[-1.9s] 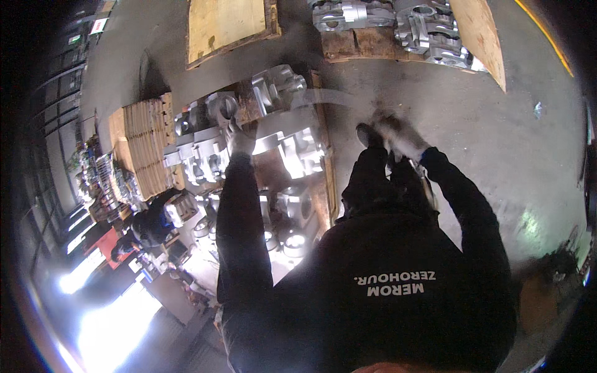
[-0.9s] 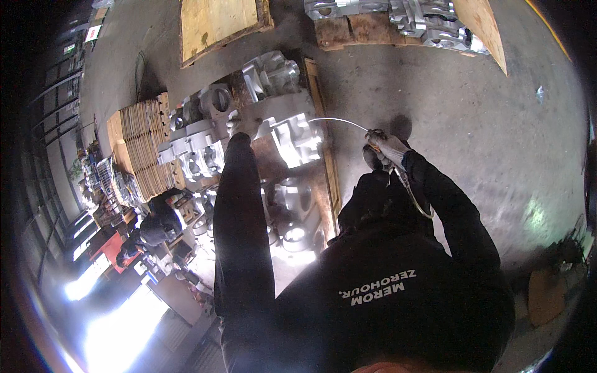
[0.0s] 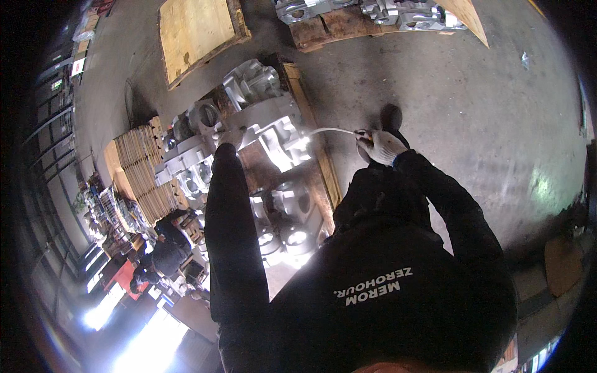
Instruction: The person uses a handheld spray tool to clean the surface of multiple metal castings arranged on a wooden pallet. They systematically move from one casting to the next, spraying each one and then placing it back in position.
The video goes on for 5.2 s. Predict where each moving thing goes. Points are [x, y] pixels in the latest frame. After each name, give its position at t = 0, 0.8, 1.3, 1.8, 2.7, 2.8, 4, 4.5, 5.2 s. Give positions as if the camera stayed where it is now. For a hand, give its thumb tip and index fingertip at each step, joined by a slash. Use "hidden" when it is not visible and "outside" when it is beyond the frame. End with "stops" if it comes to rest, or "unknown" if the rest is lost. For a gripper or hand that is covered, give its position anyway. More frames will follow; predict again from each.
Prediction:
air spray gun with long curved nozzle: [362, 136] [373, 141] [374, 111] [345, 91] [337, 89] [336, 87] [318, 59] [324, 61] [340, 60]
left hand: [245, 130]/[231, 125] [244, 128]/[226, 112] [246, 130]/[226, 124] [246, 133]/[224, 128] [248, 138]/[226, 139] [248, 137]/[226, 137] [247, 140]/[213, 144] [250, 141]/[216, 142] [246, 144]/[229, 151]
right hand: [358, 139]/[361, 135] [373, 141]/[374, 142] [369, 119]/[370, 119] [340, 98]/[342, 93] [332, 89]/[342, 99] [332, 89]/[340, 98] [316, 66]/[317, 62] [319, 65]/[321, 64] [336, 63]/[333, 60]

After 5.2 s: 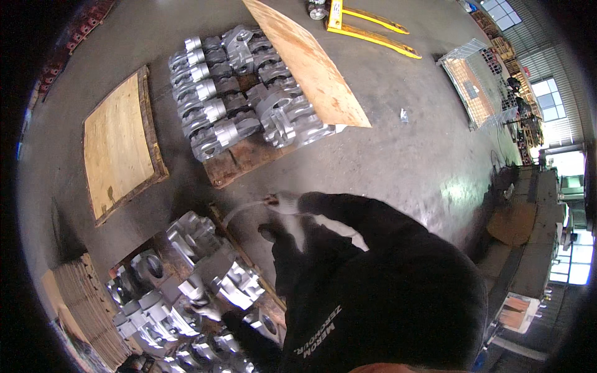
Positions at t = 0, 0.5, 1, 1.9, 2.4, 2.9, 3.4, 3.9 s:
air spray gun with long curved nozzle: [271, 200] [276, 200] [287, 211] [253, 211] [251, 216] [253, 218] [259, 222] [252, 227]
silver metal casting: [211, 264] [214, 262] [212, 260] [201, 249] stops
left hand: [203, 285]/[188, 293] [203, 297]/[213, 279] [202, 282]/[203, 282] [183, 271]/[163, 255] [194, 270]/[163, 252] [194, 270]/[162, 253] [193, 266]/[160, 248] [192, 264]/[162, 249]
right hand: [268, 205]/[265, 201] [273, 200]/[276, 198] [284, 214]/[285, 211] [251, 220]/[255, 222] [248, 221]/[254, 226] [250, 223]/[254, 227] [259, 230]/[260, 233] [250, 233]/[255, 236]

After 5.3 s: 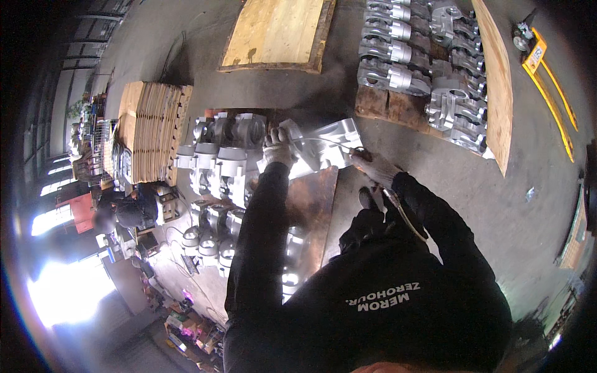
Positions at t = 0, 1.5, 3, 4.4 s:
air spray gun with long curved nozzle: [359, 153] [367, 121] [371, 150] [397, 140]
left hand: [295, 159]/[278, 126] [296, 157]/[277, 128] [295, 159]/[276, 129] [302, 139]/[278, 124]
right hand: [355, 158]/[360, 167] [363, 129]/[361, 128] [367, 151]/[374, 166] [388, 157]/[395, 155]

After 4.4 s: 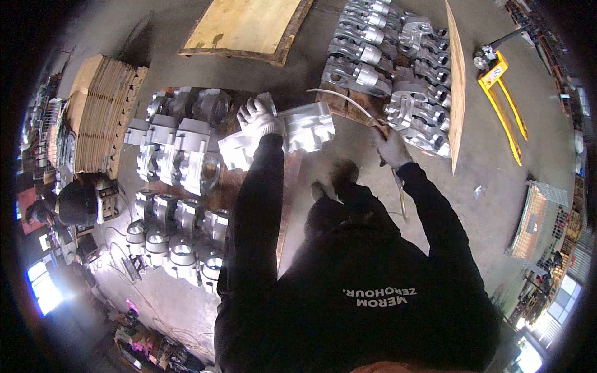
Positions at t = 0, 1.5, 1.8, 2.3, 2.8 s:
air spray gun with long curved nozzle: [378, 124] [394, 175] [388, 171] [398, 174] [378, 169]
left hand: [278, 118]/[254, 99] [271, 145]/[242, 115] [263, 146]/[236, 117] [260, 145]/[232, 112] [265, 147]/[235, 116]
right hand: [370, 139]/[374, 139] [392, 176]/[394, 189] [389, 174]/[393, 187] [392, 175]/[390, 186] [374, 169]/[377, 182]

